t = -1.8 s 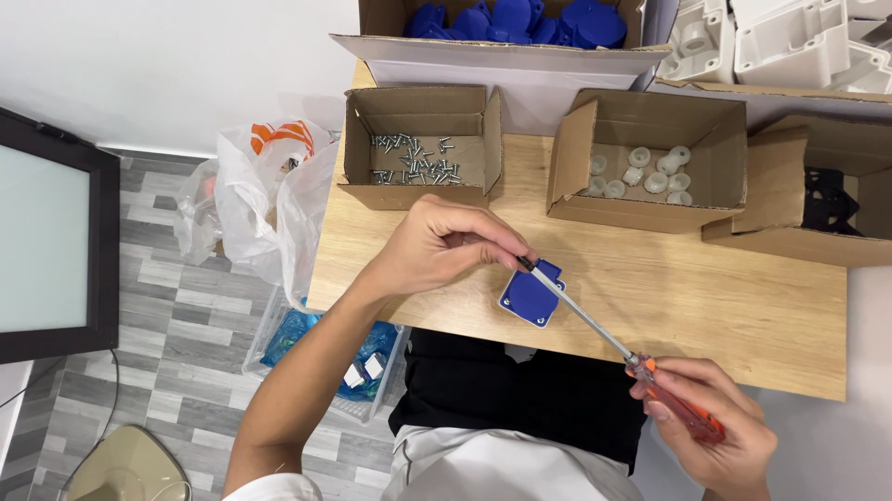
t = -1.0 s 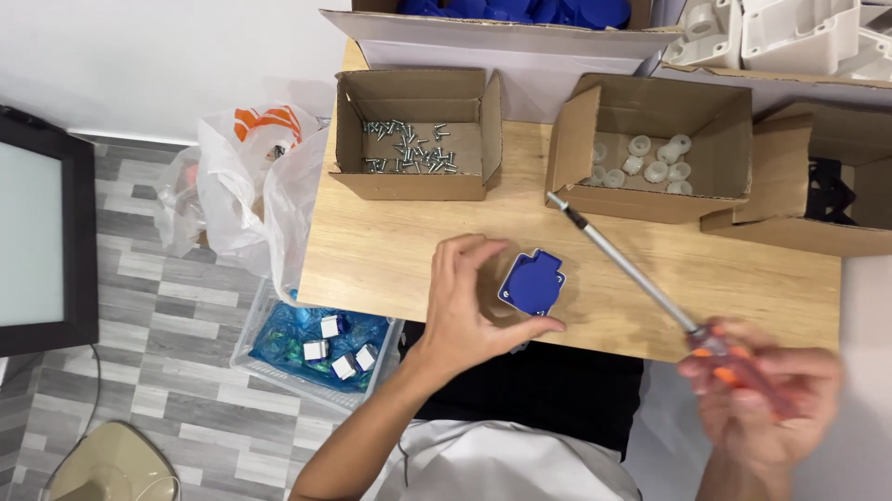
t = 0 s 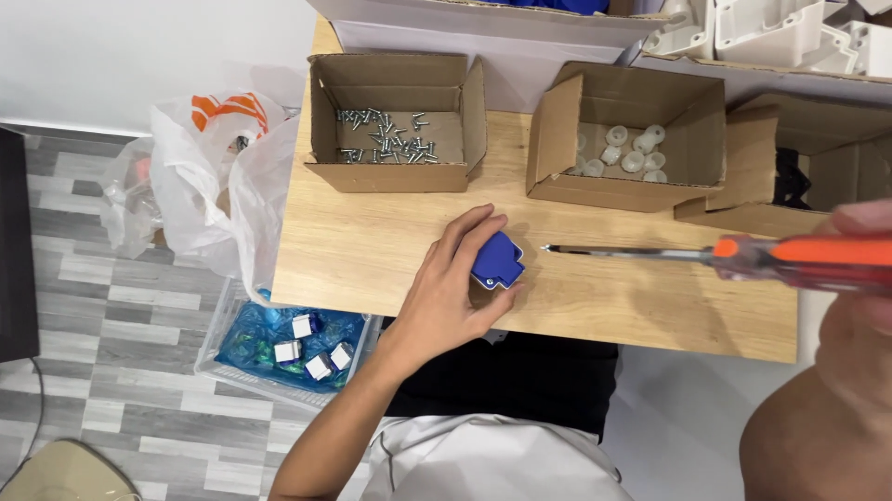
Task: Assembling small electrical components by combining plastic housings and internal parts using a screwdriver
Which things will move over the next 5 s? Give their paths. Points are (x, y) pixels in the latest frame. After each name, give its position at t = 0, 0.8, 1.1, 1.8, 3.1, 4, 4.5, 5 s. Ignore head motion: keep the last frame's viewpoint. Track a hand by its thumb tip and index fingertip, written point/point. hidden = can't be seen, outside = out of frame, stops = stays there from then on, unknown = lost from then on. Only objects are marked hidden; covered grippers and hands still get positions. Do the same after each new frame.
orange-handled screwdriver: (714, 256) (617, 225) (602, 229) (592, 227) (573, 217) (575, 223) (572, 231) (566, 234)
small silver screw: (546, 248) (521, 239) stops
right hand: (882, 287)/(832, 219) (711, 236)/(827, 98) (681, 246)/(806, 119) (639, 213)/(715, 132) (640, 218)/(646, 119) (656, 225)/(664, 119) (629, 243)/(650, 135) (627, 279)/(662, 173)

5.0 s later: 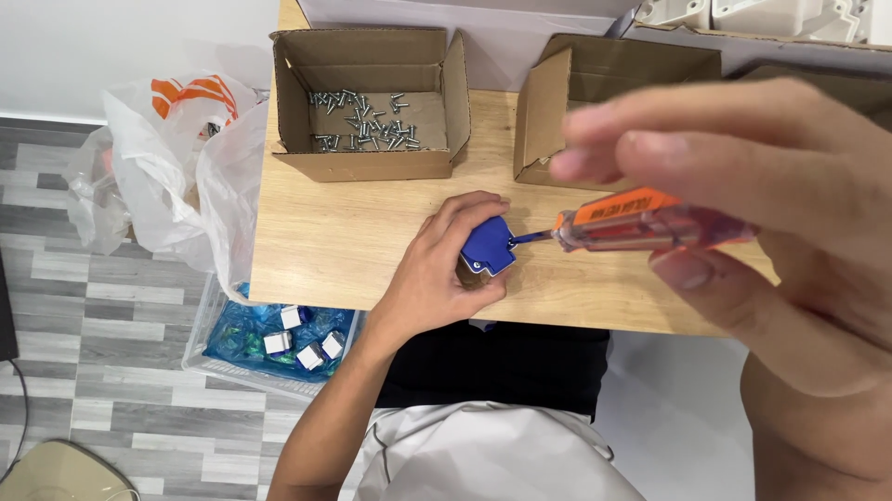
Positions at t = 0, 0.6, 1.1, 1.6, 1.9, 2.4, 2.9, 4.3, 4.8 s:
right hand: (630, 280)/(672, 163) (581, 265)/(631, 145) (580, 306)/(647, 194) (559, 286)/(623, 168) (631, 262)/(636, 157) (592, 281)/(658, 165) (674, 218)/(669, 102) (598, 270)/(619, 173) (598, 269)/(619, 160)

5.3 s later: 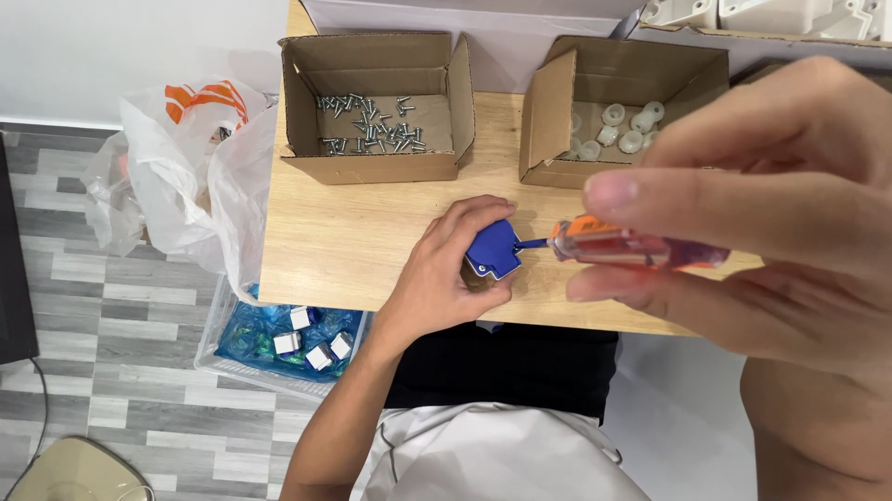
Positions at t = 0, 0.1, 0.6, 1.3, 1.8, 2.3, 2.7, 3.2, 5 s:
orange-handled screwdriver: (557, 242) (557, 237) (563, 223) (562, 227) (550, 238) (544, 241) (543, 245) (546, 239) (680, 180)
left hand: (507, 280)/(511, 211) (509, 280)/(511, 211) (506, 282)/(511, 212) (507, 280)/(510, 213) (507, 281)/(511, 213) (507, 280)/(511, 212) (507, 281)/(511, 212) (506, 284)/(511, 214) (534, 276)/(499, 225)
right hand: (592, 213)/(619, 116) (596, 220)/(626, 128) (602, 208)/(616, 85) (560, 246)/(611, 103) (621, 238)/(582, 183) (570, 264)/(587, 167) (639, 238)/(596, 209) (539, 238)/(582, 174) outside/(793, 117)

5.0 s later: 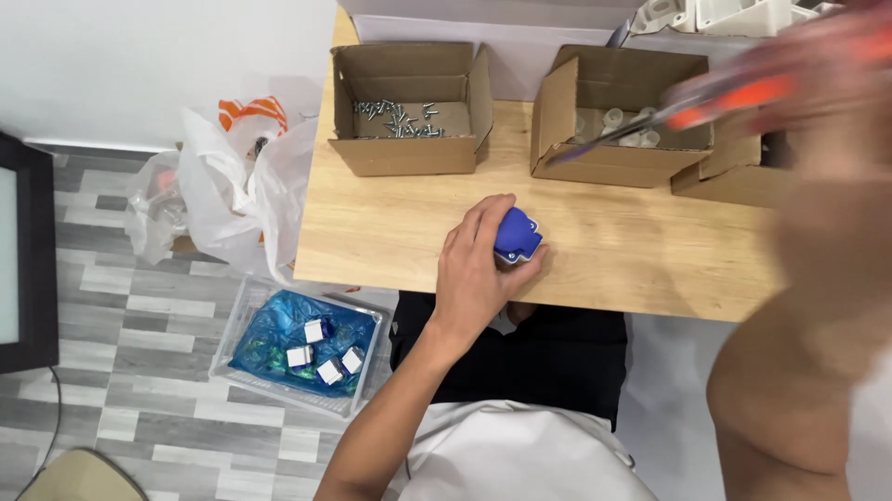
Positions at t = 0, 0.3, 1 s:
orange-handled screwdriver: (661, 117) (770, 152) (673, 228)
left hand: (545, 249)/(513, 202) (540, 273)/(491, 197) (534, 272)/(483, 214)
right hand: (825, 44)/(744, 66) outside/(794, 143) (759, 224)/(810, 220)

